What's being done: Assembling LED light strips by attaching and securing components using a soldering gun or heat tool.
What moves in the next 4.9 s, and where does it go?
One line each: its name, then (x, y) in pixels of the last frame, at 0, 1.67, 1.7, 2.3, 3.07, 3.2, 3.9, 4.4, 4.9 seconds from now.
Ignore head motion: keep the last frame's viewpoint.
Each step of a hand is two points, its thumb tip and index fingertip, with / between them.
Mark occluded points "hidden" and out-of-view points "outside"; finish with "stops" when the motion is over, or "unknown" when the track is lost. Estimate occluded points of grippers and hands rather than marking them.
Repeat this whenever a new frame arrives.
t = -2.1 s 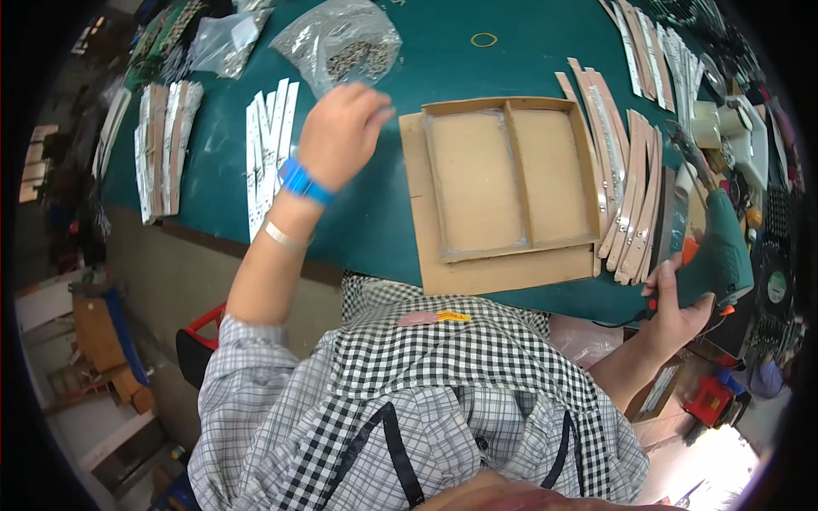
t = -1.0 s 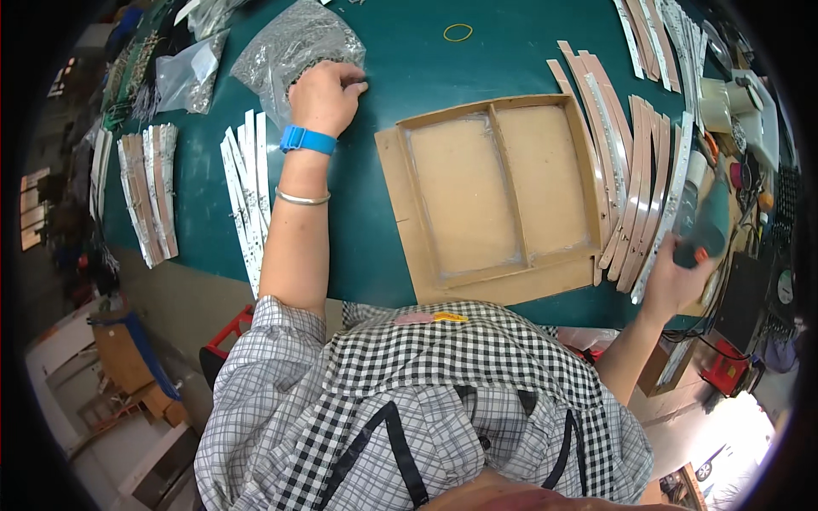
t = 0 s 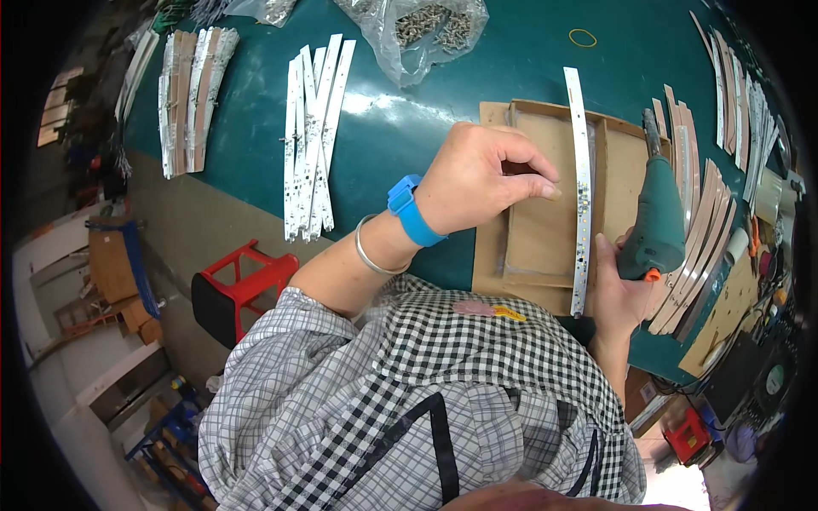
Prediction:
green soldering gun: (658, 211) (673, 213) (675, 215) (683, 231) (671, 235) (673, 237) (662, 282) (662, 283) (708, 290)
left hand: (543, 185)/(546, 180) (576, 255)/(593, 252) (578, 255)/(594, 251) (552, 184)/(558, 177) (557, 182)/(568, 175) stops
right hand: (602, 239)/(629, 228) (598, 251)/(637, 210) (600, 251)/(641, 209) (616, 247)/(639, 236) (602, 264)/(642, 224) (606, 268)/(641, 228) (620, 329)/(643, 288) (619, 328)/(641, 290) (668, 335)/(680, 281)

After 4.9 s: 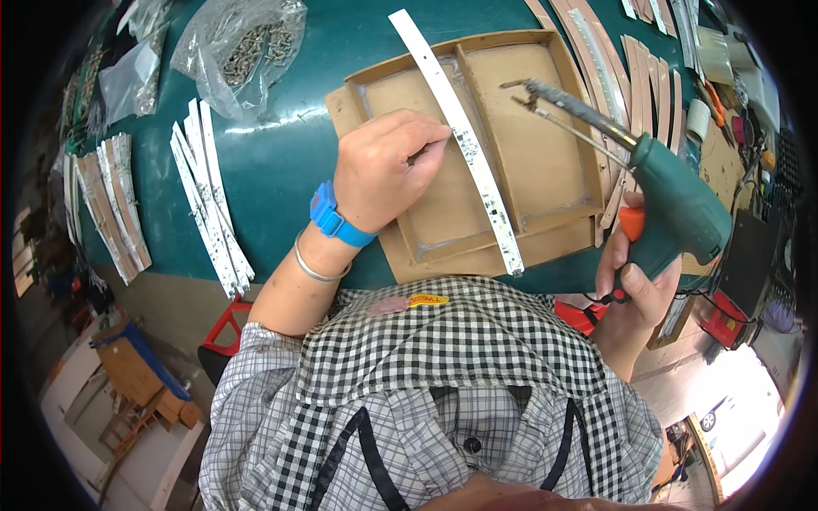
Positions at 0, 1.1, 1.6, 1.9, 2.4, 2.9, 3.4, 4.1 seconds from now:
green soldering gun: (671, 189) (649, 143) (661, 144) (659, 143) (682, 147) (710, 196) (575, 143) (546, 155)
white LED strip: (468, 142) (473, 138) (225, 185) (211, 213) (207, 211) hidden hidden hidden
white LED strip: hidden hidden hidden hidden (645, 136) (667, 129) (485, 123) (477, 129)
handful of small metal components: hidden hidden hidden hidden hidden hidden (272, 53) (408, 123)
left hand: (436, 138)/(442, 131) (477, 203)/(498, 188) (246, 220)/(245, 212) (216, 233)/(218, 228) (206, 207)/(208, 193) (309, 32)/(295, 16) (326, 44)/(304, 45) (413, 92)/(428, 73)
right hand: (631, 265)/(635, 188) (625, 182)/(670, 160) (632, 178)/(669, 160) (637, 177)/(675, 156) (662, 181)/(688, 165) (655, 211)/(683, 194) (535, 206)/(547, 186) (526, 220)/(547, 169)

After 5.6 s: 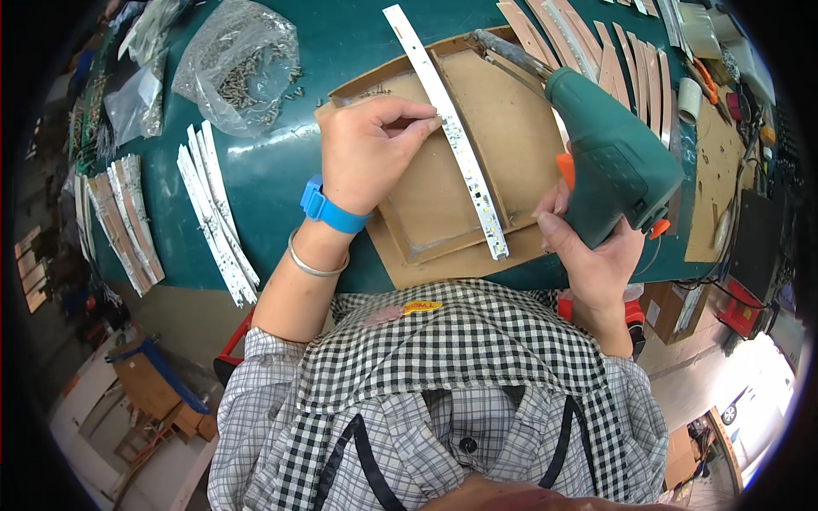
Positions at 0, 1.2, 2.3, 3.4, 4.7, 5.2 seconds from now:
green soldering gun: (603, 138) (600, 169) (686, 162) (616, 111) (577, 158) (599, 154)
white LED strip: (454, 130) (454, 130) (454, 130) (456, 148) (249, 217) (249, 217)
left hand: (430, 121)/(426, 109) (428, 120)/(433, 112) (428, 120)/(428, 105) (453, 220)/(454, 205) (374, 153)/(362, 147) (431, 175)/(427, 171)
right hand: (538, 219)/(562, 157) (559, 252)/(578, 191) (627, 228)/(653, 165) (600, 160)/(626, 127) (523, 217)/(552, 174) (522, 227)/(542, 200)

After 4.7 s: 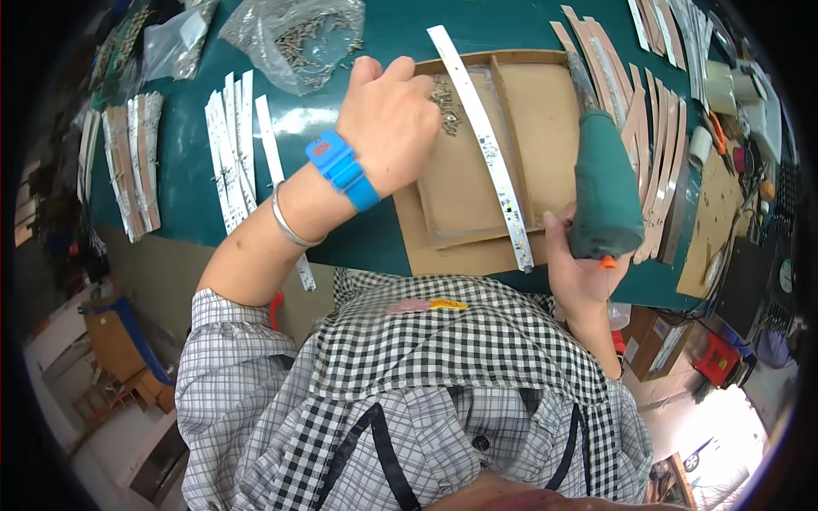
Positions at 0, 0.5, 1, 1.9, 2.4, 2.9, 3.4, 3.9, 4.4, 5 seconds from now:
green soldering gun: (603, 176) (625, 174) (638, 160) (631, 153) (628, 155) (609, 164) (611, 165) (612, 201) (610, 201) (681, 207)
left hand: (420, 136)/(410, 128) (477, 164)/(475, 159) (532, 222)/(533, 205) (516, 210)/(521, 169) (472, 147)/(473, 135) (460, 138)/(465, 128) (462, 139)/(467, 128) (463, 139)/(464, 131) (463, 139)/(464, 131) (459, 142)/(465, 124)
right hand: (547, 221)/(580, 186) (550, 227)/(572, 205) (536, 221)/(585, 163) (531, 211)/(581, 145) (542, 198)/(552, 196) (534, 220)/(555, 198) (540, 224)/(559, 191) (582, 269)/(596, 224) (577, 267)/(596, 227) (633, 264)/(650, 210)

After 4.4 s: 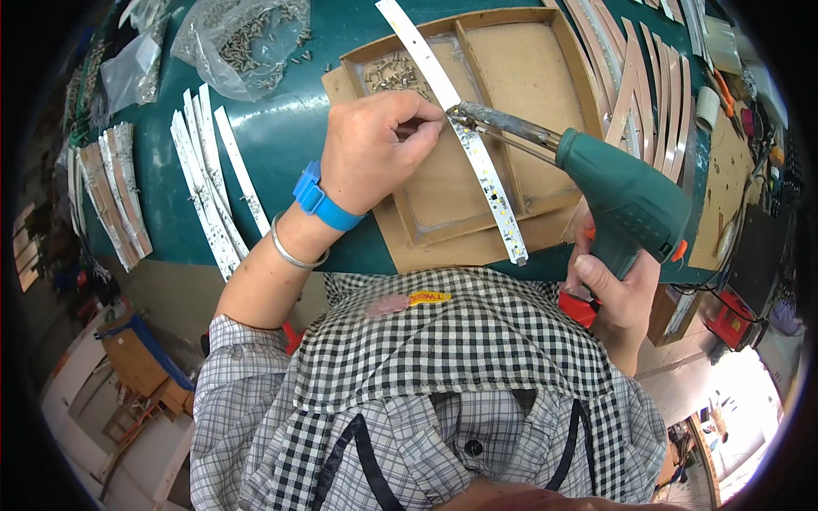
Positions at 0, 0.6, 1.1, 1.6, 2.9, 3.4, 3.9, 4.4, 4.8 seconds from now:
green soldering gun: (611, 179) (694, 185) (674, 161) (664, 148) (612, 146) (633, 130) (630, 129) (619, 118) (625, 121)
white LED strip: (464, 132) (464, 132) (463, 129) (277, 183) (242, 191) stops
white LED strip: hidden hidden hidden (626, 147) (475, 127) stops
left hand: (433, 121)/(434, 111) (428, 126)/(432, 105) (481, 217)/(506, 195) (320, 279)/(334, 252) (411, 98)/(417, 88) (487, 166)/(497, 159) (496, 177)/(499, 145) (496, 173)/(496, 150) (499, 192)/(501, 159)
right hand: (575, 260)/(596, 207) (640, 255)/(658, 185) (602, 185)/(639, 174) (617, 174)/(648, 164) (543, 202)/(572, 173) (525, 190)/(545, 176) (521, 196)/(532, 172) (507, 198)/(555, 113) (513, 188)/(567, 113)

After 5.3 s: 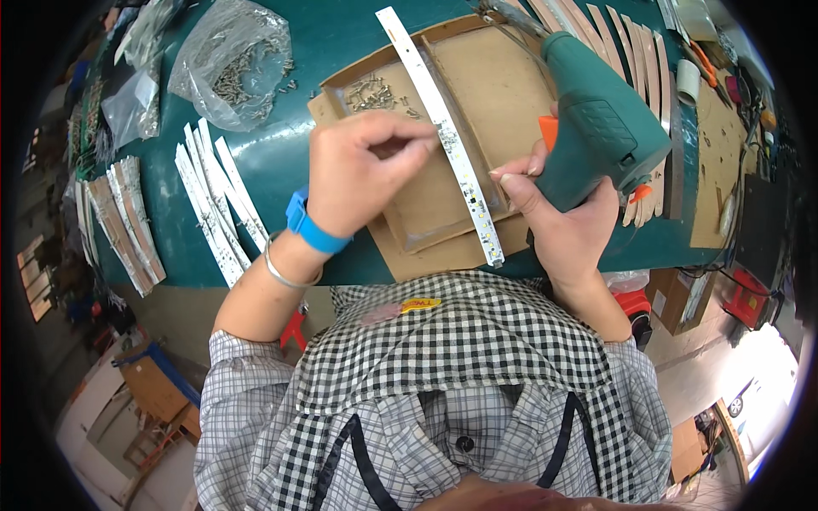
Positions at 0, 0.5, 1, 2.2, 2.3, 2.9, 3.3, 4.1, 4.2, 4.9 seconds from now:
green soldering gun: (596, 109) (574, 116) (572, 116) (574, 119) (576, 120) (613, 162) (605, 172) (636, 179) (658, 170) (636, 103)
left hand: (424, 144)/(427, 131) (421, 125)/(424, 110) (420, 124)/(421, 109) (418, 129)/(430, 121) (419, 130)/(431, 121) (420, 128)/(425, 122) (420, 130)/(427, 125) (420, 129)/(424, 125) (420, 128)/(423, 124) (464, 197)/(486, 175)
right hand: (501, 183)/(538, 116) (502, 185)/(519, 169) (503, 184)/(519, 173) (506, 184)/(522, 176) (505, 185)/(522, 177) (570, 243)/(588, 172) (568, 251)/(587, 195) (588, 252)/(607, 182) (609, 243)/(625, 171) (610, 141)/(641, 119)

